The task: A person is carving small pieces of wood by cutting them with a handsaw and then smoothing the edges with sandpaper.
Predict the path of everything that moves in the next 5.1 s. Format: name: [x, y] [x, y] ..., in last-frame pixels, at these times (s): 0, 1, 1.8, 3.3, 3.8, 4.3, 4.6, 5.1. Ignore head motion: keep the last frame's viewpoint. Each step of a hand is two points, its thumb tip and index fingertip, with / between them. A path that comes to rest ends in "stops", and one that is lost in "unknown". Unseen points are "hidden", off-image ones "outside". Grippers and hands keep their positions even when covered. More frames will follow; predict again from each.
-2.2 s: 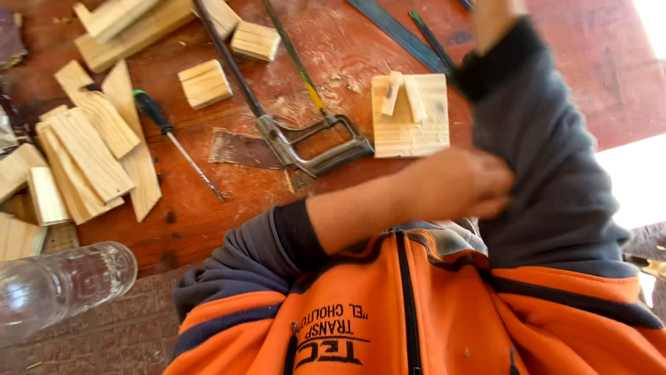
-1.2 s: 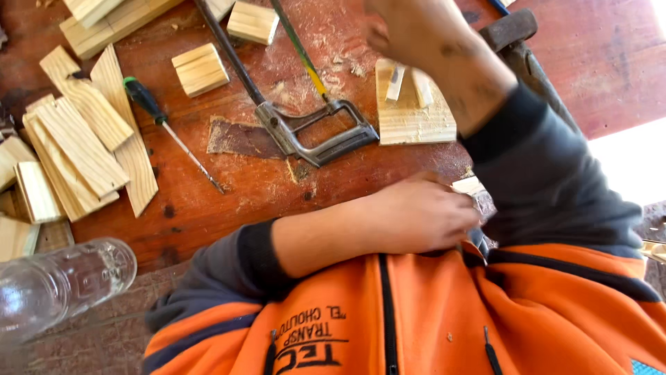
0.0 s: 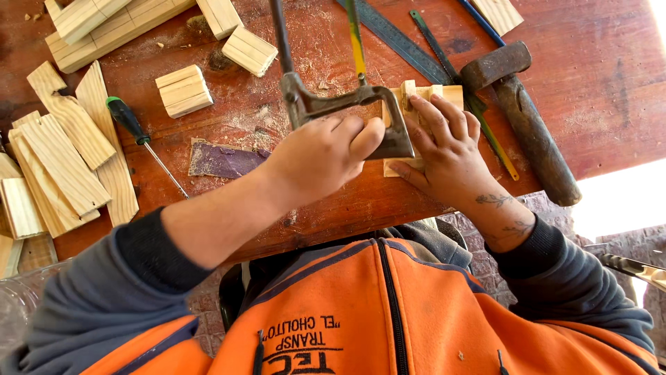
metal-frame hacksaw: [325, 63] [314, 44] [329, 95] stops
purple sandpaper strip: [229, 160] [229, 160] [229, 160] [229, 160] [229, 160] [233, 165] [271, 181] [275, 171]
small wood piece with dark mark: [409, 94] [424, 117] [371, 163] [291, 207] [293, 206] [335, 166] [321, 174] [289, 173]
small plain wood piece: [437, 95] hidden [423, 153] [441, 141] stops
left hand: [358, 149]/[378, 126] [328, 124]/[342, 101] [373, 148]/[376, 151] [283, 217]/[282, 196] [273, 208]/[277, 187] [254, 188]/[237, 160] [271, 198]/[251, 163] [296, 206]/[260, 159]
right hand: [386, 164]/[401, 119] [428, 133]/[429, 113] [417, 169]/[421, 157] [306, 203]/[308, 206] [317, 168]/[309, 175] [330, 173]/[326, 168] [318, 193]/[321, 170] [284, 191]/[274, 171]

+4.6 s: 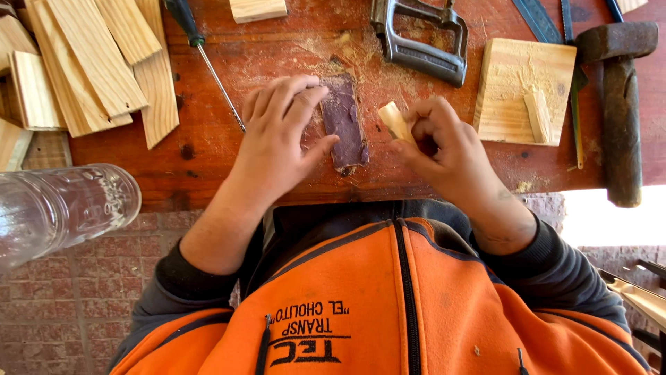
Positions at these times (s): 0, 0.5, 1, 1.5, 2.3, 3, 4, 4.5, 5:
purple sandpaper strip: [341, 121] [341, 112] [348, 115] [352, 107] [355, 113] [354, 116] [354, 112] [359, 119] [355, 119]
small wood piece with dark mark: [398, 125] [355, 119] [368, 129] [351, 118] [360, 125] [364, 131] stops
left hand: [341, 139]/[328, 94] [355, 155]/[333, 93] [342, 133]/[362, 105] [345, 131]/[363, 109] [344, 136]/[361, 110] [346, 136]/[360, 111] [346, 127]/[356, 109] [345, 137]/[361, 110] [346, 135]/[362, 109]
right hand: [397, 144]/[407, 119] [352, 136]/[349, 110] [373, 147]/[365, 127] [370, 136]/[360, 123] [380, 149]/[361, 126] [382, 147]/[362, 130] [365, 131]/[349, 126] [389, 145]/[364, 129] [382, 144]/[366, 133]

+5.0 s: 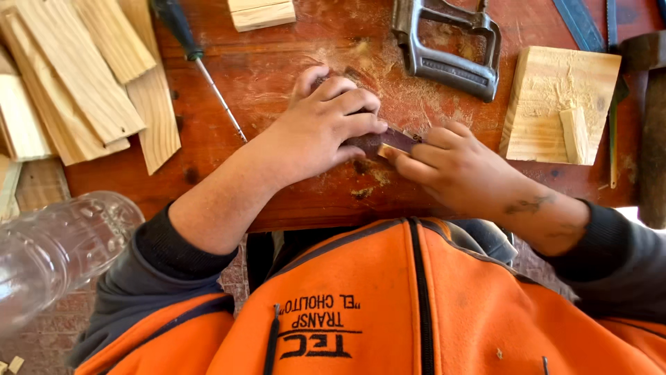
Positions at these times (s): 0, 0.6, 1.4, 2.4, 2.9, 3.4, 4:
purple sandpaper strip: [373, 138] [362, 136] [365, 129] [354, 121] [358, 125] [359, 126] [363, 119]
small wood piece with dark mark: [388, 152] [411, 148] [389, 146] [366, 138] [376, 148] [371, 155] [353, 128]
left hand: [362, 153]/[380, 127] [367, 159]/[380, 110] [360, 155]/[368, 115] [355, 108]/[335, 93] [357, 95]/[336, 89] [361, 90]/[342, 86] [365, 91]/[337, 91]
right hand: [403, 166]/[385, 155] [426, 146]/[403, 131] [405, 159]/[389, 136] [387, 156]/[365, 139] [391, 168]/[376, 146] [385, 170]/[370, 150] [373, 153]/[356, 126]

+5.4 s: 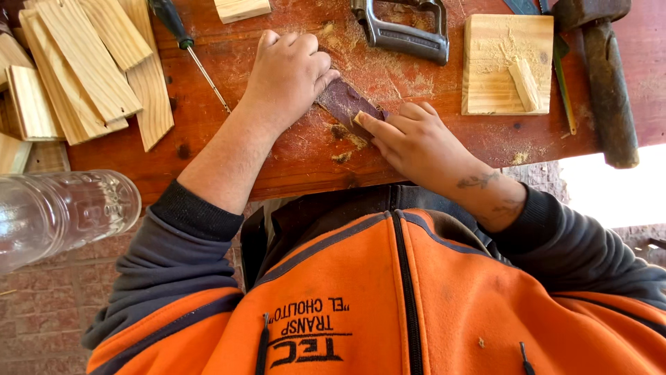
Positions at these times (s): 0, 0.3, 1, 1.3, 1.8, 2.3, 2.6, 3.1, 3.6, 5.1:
purple sandpaper strip: [337, 99] [339, 87] [335, 96] [351, 95] [351, 95] [351, 95] [351, 95] [341, 86] [344, 96] [347, 110]
small wood piece with dark mark: [362, 120] [329, 97] [368, 137] [371, 123] [369, 116] [368, 125] [374, 117] [346, 98] [365, 115] [410, 110]
left hand: [338, 73]/[316, 75] [337, 70]/[319, 70] [336, 64]/[317, 68] [350, 113]/[361, 91] [365, 121]/[366, 98] [368, 123]/[367, 109] [354, 98]/[364, 72] [351, 74]/[335, 67] [351, 74]/[338, 69] [329, 114]/[342, 85]
right hand: [374, 135]/[360, 118] [346, 113]/[331, 96] [374, 142]/[355, 118] [381, 126]/[363, 110] [379, 130]/[387, 113] [387, 119]/[370, 120] [379, 130]/[383, 123] [354, 117]/[345, 94] [372, 131]/[360, 105] [425, 110]/[409, 97]

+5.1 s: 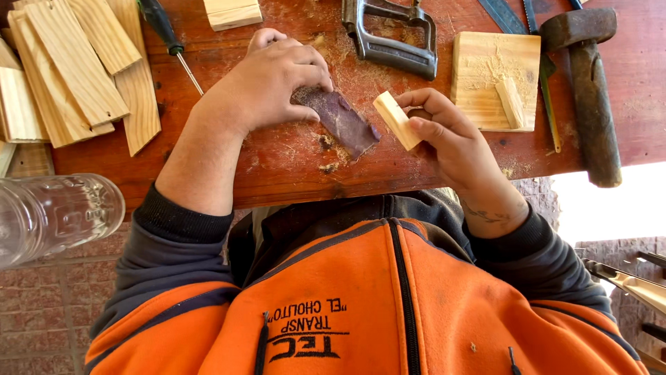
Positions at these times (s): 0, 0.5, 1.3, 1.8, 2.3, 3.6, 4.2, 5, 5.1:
purple sandpaper strip: [335, 118] [352, 116] [373, 128] [386, 133] [386, 135] [369, 146] [363, 142] [367, 134] [370, 143]
small wood piece with dark mark: [398, 120] [417, 122] [399, 109] [399, 106] [396, 110] [383, 129] [374, 141] [369, 155] [386, 126]
left hand: [318, 121]/[332, 93] [339, 97]/[342, 95] [363, 157]/[354, 133] [379, 160]/[410, 86] [367, 168]/[395, 92] [351, 181]/[386, 103] [356, 187]/[386, 102] stops
right hand: [412, 120]/[397, 107] [429, 129]/[417, 101] [398, 120]/[396, 90] [402, 118]/[402, 101] [398, 124]/[391, 116] [372, 145]/[390, 108] [363, 164]/[375, 127] [361, 166]/[374, 133] [370, 154]/[384, 123]

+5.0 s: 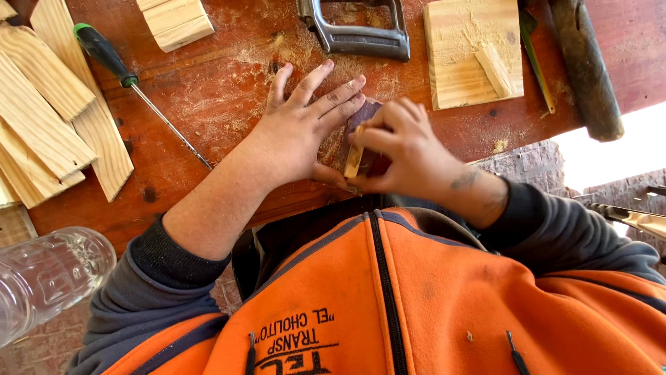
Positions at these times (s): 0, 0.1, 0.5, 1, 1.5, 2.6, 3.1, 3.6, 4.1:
small wood piece with dark mark: [355, 156] [367, 123] [372, 124] [373, 136] [368, 158] [370, 160] [368, 160] [374, 145] [380, 119]
right hand: [349, 170]/[355, 133] [355, 155]/[364, 120] [362, 160]/[367, 126] [368, 156]/[373, 117] [366, 165]/[374, 138] [369, 168]/[372, 136] [370, 171]/[371, 139] [370, 171]/[372, 134] [372, 165]/[381, 127]

